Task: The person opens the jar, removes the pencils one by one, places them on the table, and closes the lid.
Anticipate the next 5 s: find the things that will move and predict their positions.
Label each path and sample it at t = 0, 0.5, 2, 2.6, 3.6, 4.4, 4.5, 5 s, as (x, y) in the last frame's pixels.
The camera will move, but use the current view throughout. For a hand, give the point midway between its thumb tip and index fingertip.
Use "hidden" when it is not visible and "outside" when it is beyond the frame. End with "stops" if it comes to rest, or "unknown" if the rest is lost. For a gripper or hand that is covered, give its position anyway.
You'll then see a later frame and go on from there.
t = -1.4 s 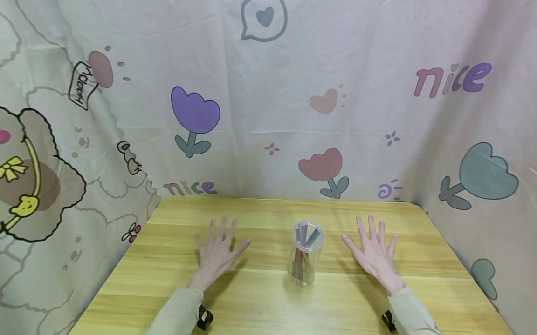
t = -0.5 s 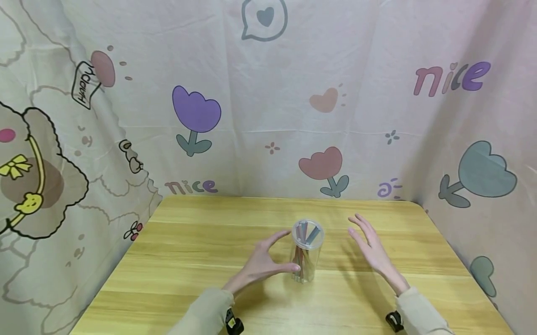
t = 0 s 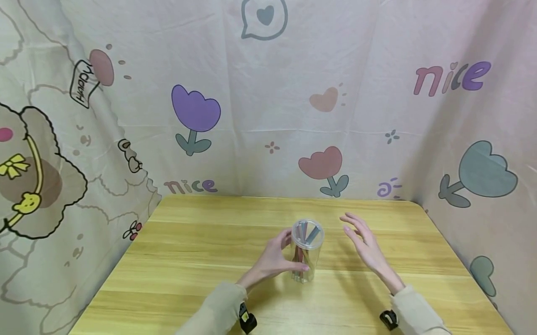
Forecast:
clear plastic jar: (305, 255) (297, 256) (286, 255) stops
round translucent lid: (308, 233) (299, 235) (287, 234) stops
left hand: (300, 250) (291, 255) (279, 252) stops
right hand: (340, 224) (314, 233) (283, 237) stops

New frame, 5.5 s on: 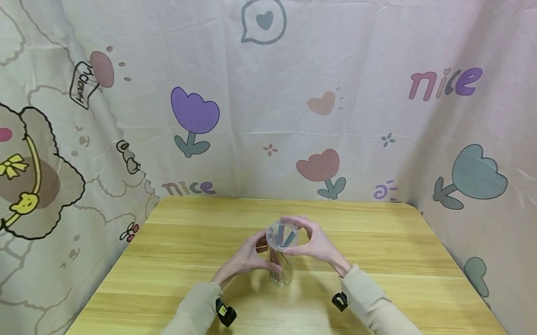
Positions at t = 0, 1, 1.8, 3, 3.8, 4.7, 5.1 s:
round translucent lid: (282, 234) (280, 235) (282, 233) (313, 242) (314, 260) (308, 281) (308, 284)
right hand: (278, 238) (275, 237) (276, 235) (306, 243) (309, 262) (304, 281) (304, 287)

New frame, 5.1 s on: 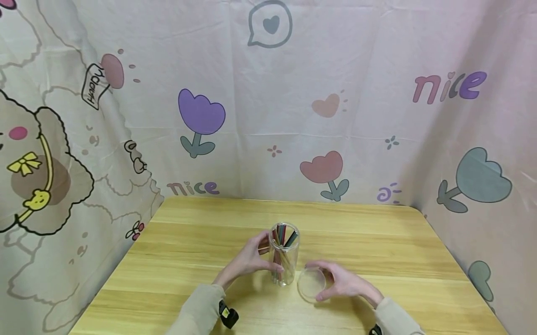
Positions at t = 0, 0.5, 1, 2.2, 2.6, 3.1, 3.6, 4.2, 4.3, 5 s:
right hand: (307, 287) (306, 294) (304, 295) (306, 288) (309, 269) (315, 246) (312, 232) (298, 233) (297, 232) (293, 235)

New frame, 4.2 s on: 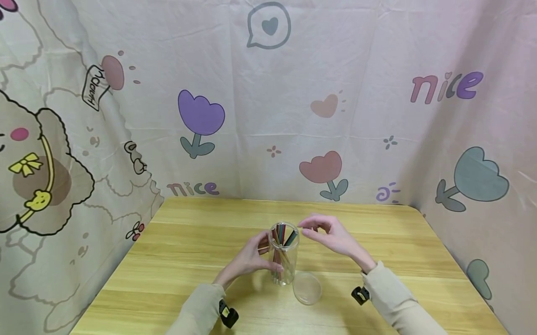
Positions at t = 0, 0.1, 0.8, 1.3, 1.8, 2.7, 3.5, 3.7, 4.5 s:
dark blue pencil: (289, 238) (289, 238) (289, 238) (286, 241) (284, 241) (283, 240) (286, 236) (289, 233) (304, 220)
right hand: (297, 232) (296, 232) (292, 235) (289, 235) (285, 229) (279, 225) (293, 211) (298, 207) (316, 194)

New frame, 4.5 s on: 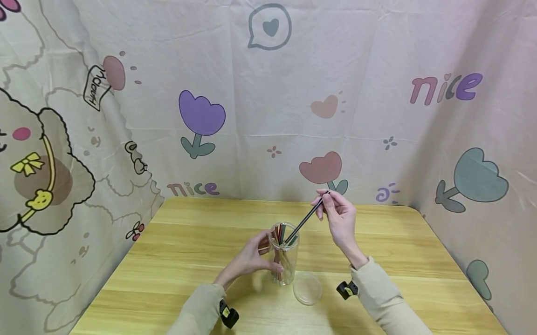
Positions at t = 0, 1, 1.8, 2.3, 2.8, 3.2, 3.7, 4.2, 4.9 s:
dark blue pencil: (305, 221) (333, 206) (333, 227) (332, 236) (333, 244) (333, 250) (330, 252) (330, 253) (328, 256)
right hand: (317, 194) (346, 179) (331, 195) (327, 206) (325, 216) (326, 221) (323, 228) (322, 231) (320, 236)

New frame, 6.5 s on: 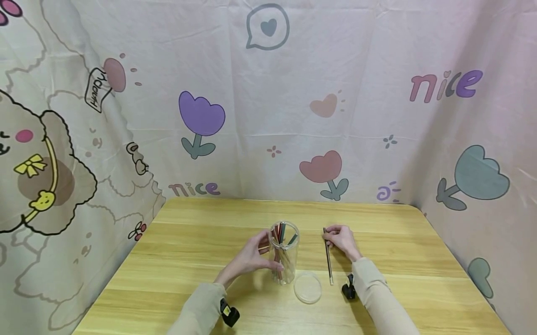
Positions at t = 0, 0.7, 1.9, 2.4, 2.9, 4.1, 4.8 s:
right hand: (320, 236) (321, 235) (312, 222) (306, 223) (297, 229) (288, 232) (282, 233)

